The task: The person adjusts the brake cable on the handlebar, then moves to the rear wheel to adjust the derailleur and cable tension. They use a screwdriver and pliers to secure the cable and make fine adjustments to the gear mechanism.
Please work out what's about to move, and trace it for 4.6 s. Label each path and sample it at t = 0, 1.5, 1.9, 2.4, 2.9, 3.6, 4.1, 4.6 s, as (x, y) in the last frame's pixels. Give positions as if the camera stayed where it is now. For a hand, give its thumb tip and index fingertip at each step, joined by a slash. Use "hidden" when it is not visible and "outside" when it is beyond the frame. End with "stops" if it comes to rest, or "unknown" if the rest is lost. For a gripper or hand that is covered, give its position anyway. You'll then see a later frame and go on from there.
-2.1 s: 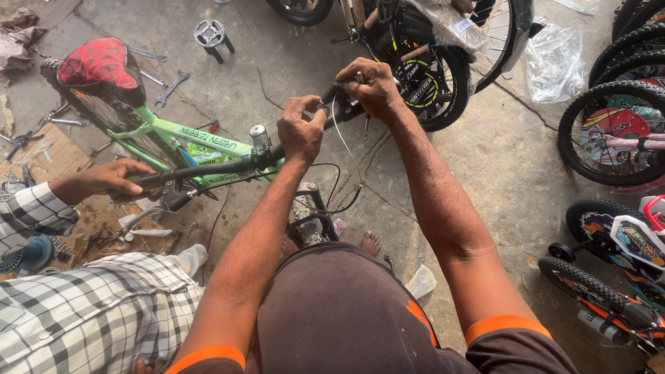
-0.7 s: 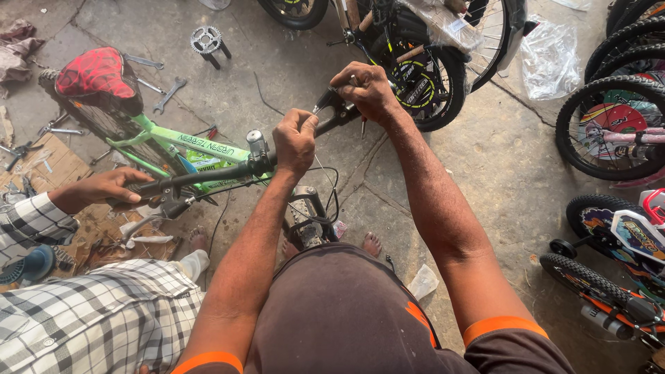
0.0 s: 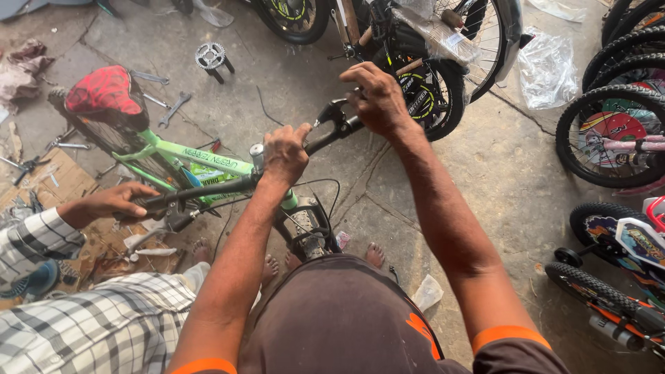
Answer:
left hand: (296, 138)/(308, 126) (300, 133)/(296, 135) (297, 129)/(296, 136) (298, 135)/(300, 131) (299, 135)/(303, 136) (301, 142)/(305, 137) (301, 144)/(302, 137) (290, 126)/(292, 121)
right hand: (350, 94)/(345, 79) (366, 115)/(362, 81) (350, 124)/(342, 98) (324, 127)/(330, 119) (323, 129)/(330, 116) (343, 114)/(338, 106) (303, 148)/(306, 141) (304, 133)/(301, 141)

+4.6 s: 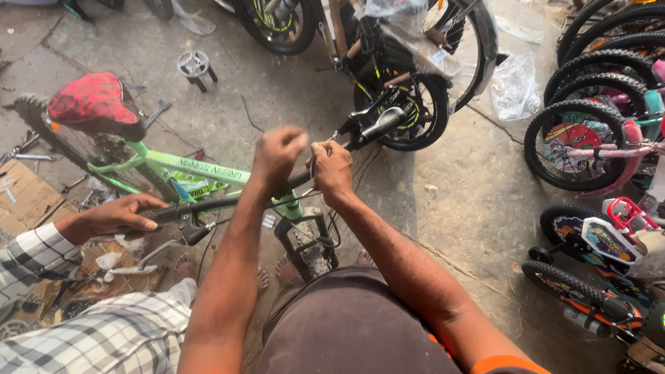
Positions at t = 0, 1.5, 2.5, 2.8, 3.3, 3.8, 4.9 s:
left hand: (304, 137)/(304, 133) (333, 138)/(334, 140) (331, 140)/(329, 140) (332, 139)/(326, 138) (334, 143)/(332, 140) (336, 141)/(336, 138) (338, 137)/(333, 145)
right hand: (315, 145)/(312, 152) (317, 157)/(314, 166) (307, 156)/(304, 171) (306, 156)/(303, 172) (310, 160)/(306, 175) (307, 164)/(303, 177) (304, 168)/(301, 177)

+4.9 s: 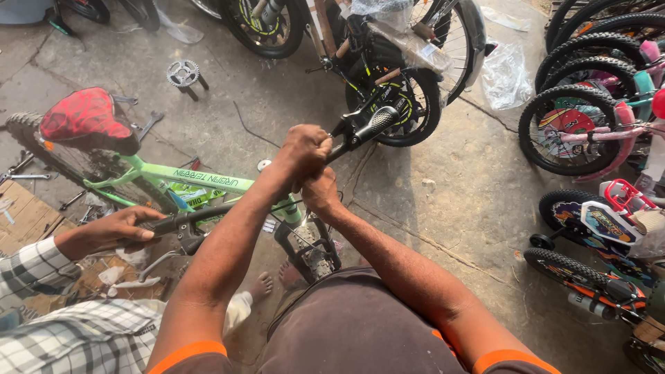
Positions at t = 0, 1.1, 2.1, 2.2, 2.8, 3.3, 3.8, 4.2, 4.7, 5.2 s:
black brake lever: (347, 124) (343, 132) (357, 155) stops
white brake cable: hidden (319, 149) (328, 170) (324, 167) (325, 162) stops
red-handled hex key: hidden hidden hidden hidden hidden hidden hidden (377, 103) (363, 103) (359, 106)
left hand: (331, 138)/(327, 146) (309, 159)/(311, 153) (312, 175)/(315, 169) (308, 174)/(312, 167) (303, 166)/(307, 161) (307, 166)/(310, 165) (308, 164)/(311, 162) (308, 160)/(311, 158) stops
right hand: (300, 170)/(298, 179) (350, 136)/(347, 124) (372, 161)/(360, 151) (378, 189)/(377, 172) (410, 93)/(404, 78) (348, 62)/(347, 57) (331, 100)/(331, 92) (377, 88)/(375, 90) (357, 105)/(355, 94) (356, 110)/(354, 100)

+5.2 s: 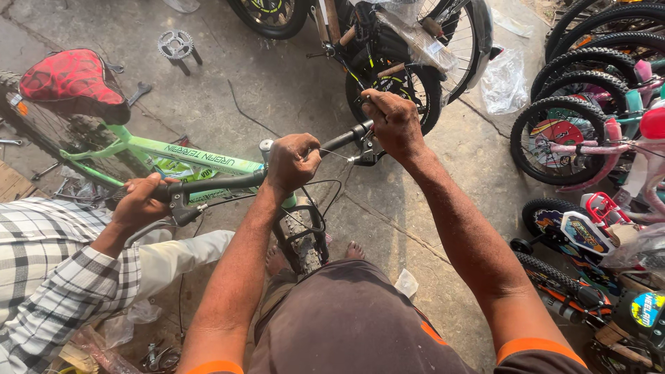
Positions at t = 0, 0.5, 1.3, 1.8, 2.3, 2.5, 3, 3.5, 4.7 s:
red-handled hex key: (369, 101) (362, 134) (380, 115) (366, 133) hidden hidden hidden (368, 98) (375, 90)
right hand: (366, 105)/(365, 94) (356, 136)/(354, 136) (375, 114)/(376, 115) (357, 138)/(358, 137) (366, 115)/(367, 124) (362, 120)/(360, 129) (346, 134)/(360, 128) (347, 107)/(352, 84) (369, 80)/(380, 90)

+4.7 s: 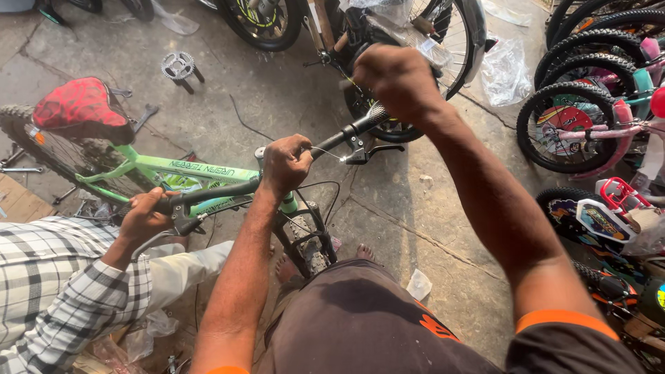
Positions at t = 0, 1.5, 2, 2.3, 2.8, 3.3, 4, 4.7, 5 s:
white brake cable: (325, 153) (329, 179) (329, 179) (329, 179) (329, 179) (329, 179) (329, 179) (337, 164) (338, 160)
red-handled hex key: (361, 91) (369, 111) hidden hidden hidden hidden hidden (373, 133) (361, 122)
left hand: (305, 150)/(309, 147) (353, 137)/(349, 120) (347, 124)/(346, 122) (359, 137)/(344, 132) (362, 136)/(345, 138) (363, 136)/(345, 139) (362, 136)/(344, 135) (342, 175)/(330, 158) (332, 163)/(331, 161)
right hand: (354, 82)/(366, 91) (377, 125)/(367, 96) (369, 125)/(358, 102) (364, 130)/(355, 111) (363, 131)/(359, 120) (366, 133)/(361, 129) (367, 129)/(367, 128) (371, 136)/(371, 122) (361, 132)/(367, 130)

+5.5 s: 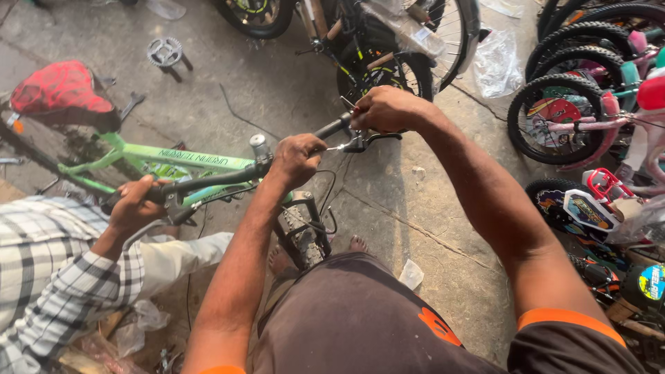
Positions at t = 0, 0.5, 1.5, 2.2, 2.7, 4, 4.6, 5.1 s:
green bicycle: (195, 171) (197, 172) (197, 173) (199, 173) (192, 172) (215, 186) stops
white brake cable: (329, 150) (331, 149) (329, 150) (321, 166) (344, 176) stops
red-handled hex key: (353, 109) (367, 116) (367, 116) (364, 112) (382, 68) hidden hidden hidden
clear plastic cable sleeve: hidden hidden hidden hidden hidden (387, 289) (458, 364) outside
left hand: (317, 153)/(323, 146) (319, 152)/(324, 147) (321, 164)/(324, 142) (327, 146)/(323, 138) (316, 146)/(316, 139) (352, 289)/(346, 281) (331, 329)/(330, 314) (379, 338)/(369, 329)
right hand: (354, 126)/(357, 122) (401, 150)/(379, 94) (386, 142)/(366, 100) (371, 95)/(369, 84) (416, 65)/(407, 67) (434, 279)/(430, 277) (554, 334)/(560, 330) (599, 315)/(606, 309)

